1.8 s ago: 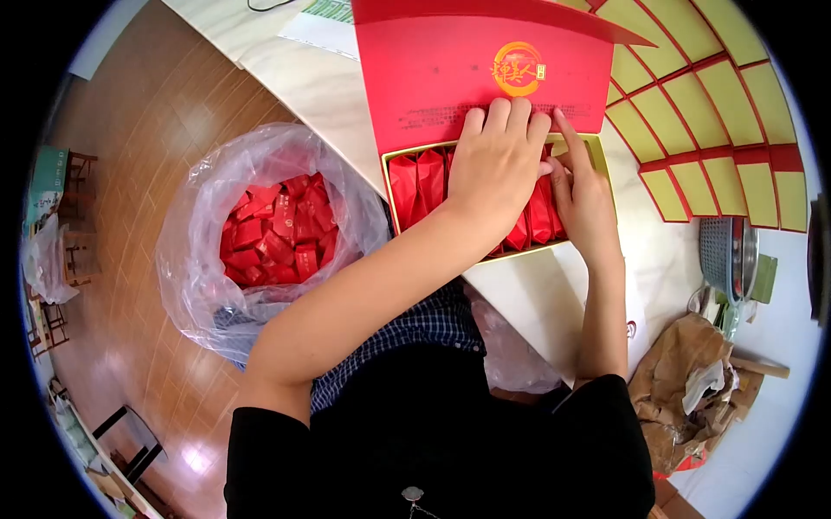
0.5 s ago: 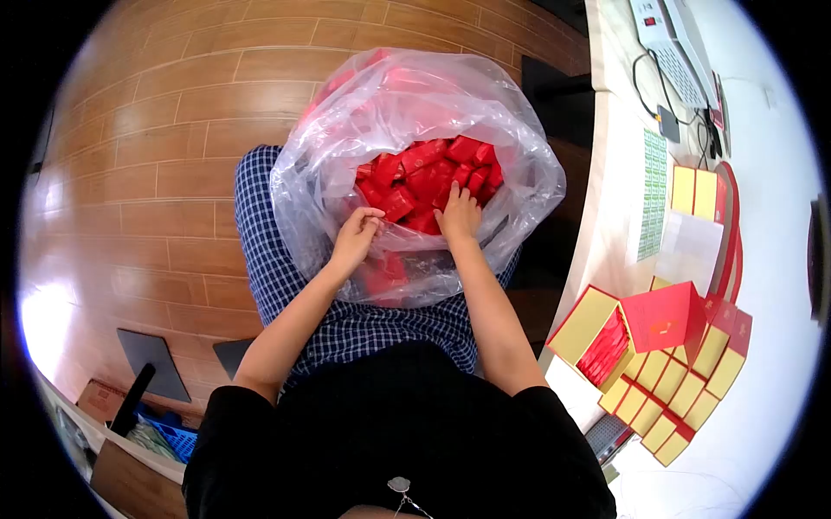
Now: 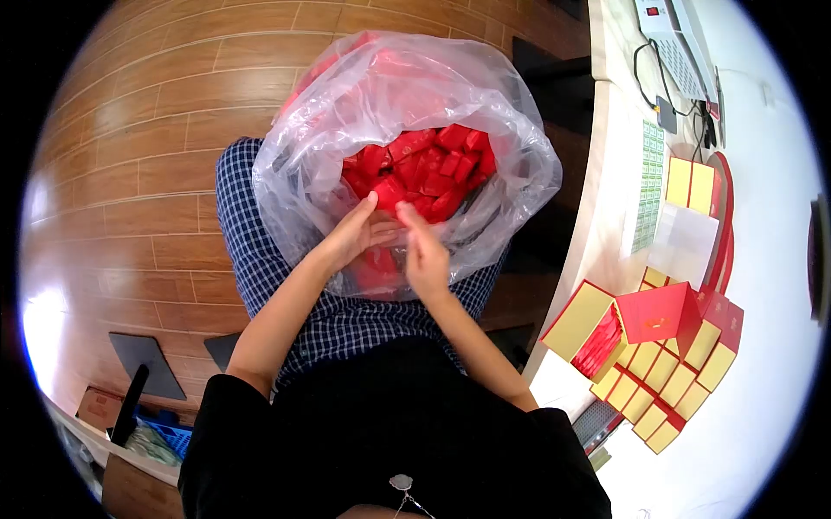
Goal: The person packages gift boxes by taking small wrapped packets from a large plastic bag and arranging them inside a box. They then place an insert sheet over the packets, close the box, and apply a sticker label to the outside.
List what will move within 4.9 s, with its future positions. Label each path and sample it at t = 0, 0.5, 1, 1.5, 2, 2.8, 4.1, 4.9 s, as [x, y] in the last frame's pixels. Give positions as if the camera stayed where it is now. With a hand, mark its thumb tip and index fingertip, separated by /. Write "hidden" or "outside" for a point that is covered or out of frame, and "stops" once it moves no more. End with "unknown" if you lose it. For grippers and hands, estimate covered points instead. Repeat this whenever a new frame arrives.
bunch of red wrapped packets: [388, 195] [349, 198] [370, 221] [364, 218] [363, 216] [361, 213] [365, 212] [377, 213]
left hand: [376, 195]/[393, 200] [370, 198]/[353, 182] [367, 191]/[374, 192] [366, 192]/[362, 191] [360, 189]/[369, 198] [359, 188]/[363, 190] [363, 191]/[365, 189] [359, 187]/[378, 193]
right hand: [412, 232]/[403, 212] [373, 185]/[376, 176] [405, 183]/[400, 177] [394, 194]/[406, 177] [376, 203]/[390, 198] [428, 200]/[423, 186] [370, 161]/[403, 141] [397, 226]/[390, 189]

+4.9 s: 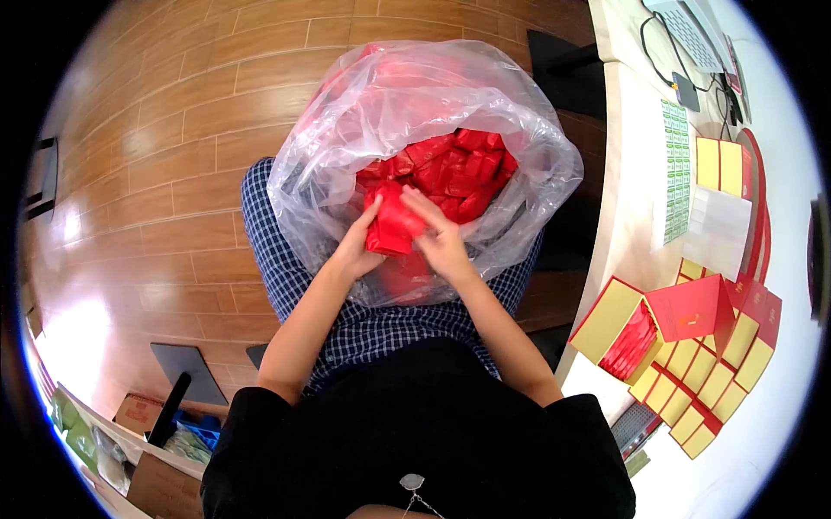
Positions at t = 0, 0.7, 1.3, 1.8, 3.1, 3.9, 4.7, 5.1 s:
bunch of red wrapped packets: [393, 221] [553, 320] [665, 374] [647, 368] [642, 355] stops
pair of red wrapped packets: hidden hidden hidden hidden hidden hidden [469, 170] [430, 223]
left hand: [376, 196]/[397, 200] [572, 339]/[581, 262] [676, 378]/[693, 342] [667, 363]/[670, 339] [616, 366]/[631, 309] [437, 232]/[440, 216] [400, 217]/[403, 207] [424, 228]/[414, 201]
right hand: [416, 232]/[405, 196] [582, 338]/[604, 285] [685, 382]/[689, 364] [674, 365]/[669, 349] [655, 338]/[658, 329] [492, 193]/[507, 173] [476, 179]/[487, 168] [424, 264]/[452, 226]

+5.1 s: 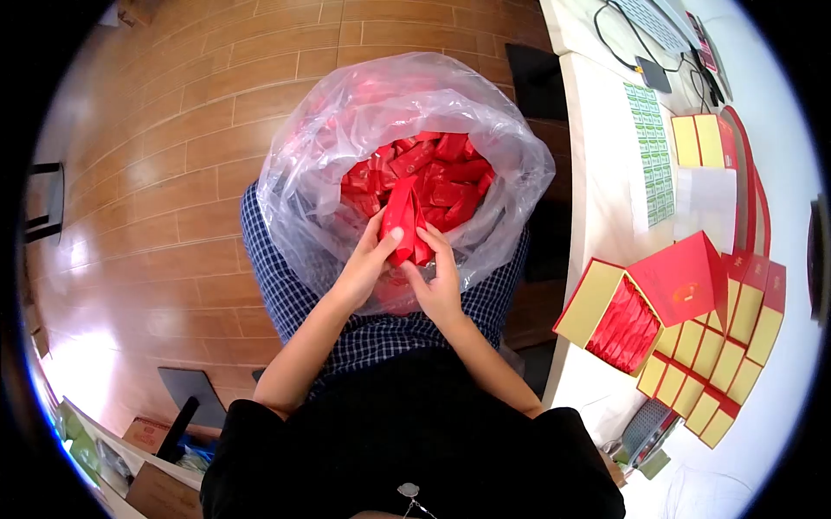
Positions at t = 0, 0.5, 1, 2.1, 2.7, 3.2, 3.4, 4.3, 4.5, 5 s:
pair of red wrapped packets: [405, 223] [469, 236] [417, 298] [682, 394] [688, 361] [689, 359] [685, 352] [660, 357] stops
left hand: [397, 226]/[392, 206] [391, 247]/[385, 216] [412, 294]/[410, 240] [664, 388]/[691, 352] [646, 349]/[651, 344] [645, 349]/[647, 347] [643, 347]/[647, 345] [655, 335]/[663, 331] [659, 334]/[666, 331] [644, 342]/[650, 343]
right hand: [403, 263]/[425, 224] [485, 251]/[487, 227] [422, 318]/[425, 285] [683, 386]/[703, 390] [683, 348]/[708, 348] [682, 347]/[707, 348] [677, 342]/[699, 338] [678, 329]/[684, 321] [673, 324]/[686, 314] [672, 338]/[671, 324]

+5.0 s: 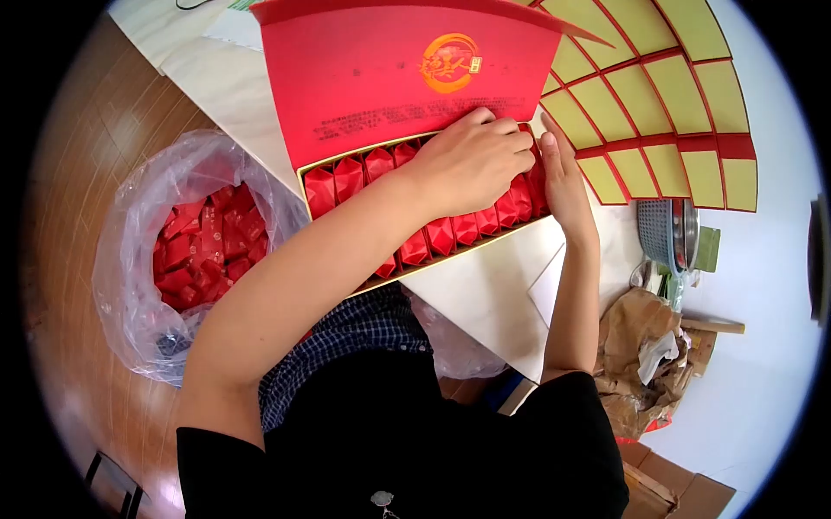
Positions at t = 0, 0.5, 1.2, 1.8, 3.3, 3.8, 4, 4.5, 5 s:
translucent insert sheet with red logo: [547, 293] [547, 293] [547, 293] [572, 310] [573, 299] [528, 261] [462, 206] [440, 200] [443, 198]
left hand: [501, 175]/[516, 167] [512, 168]/[519, 164] [532, 214]/[542, 163] [519, 205]/[528, 165] [521, 203]/[524, 165] [451, 186]/[430, 175] [323, 168]/[313, 180] [329, 208]/[293, 197] [306, 159]/[245, 112]
right hand: [549, 131]/[543, 114] [528, 153]/[533, 125] [617, 257]/[616, 249] [530, 298]/[556, 287] [600, 285]/[604, 281] [582, 239]/[587, 230] [586, 175]/[585, 178] [532, 135]/[533, 144] [546, 122]/[545, 132]

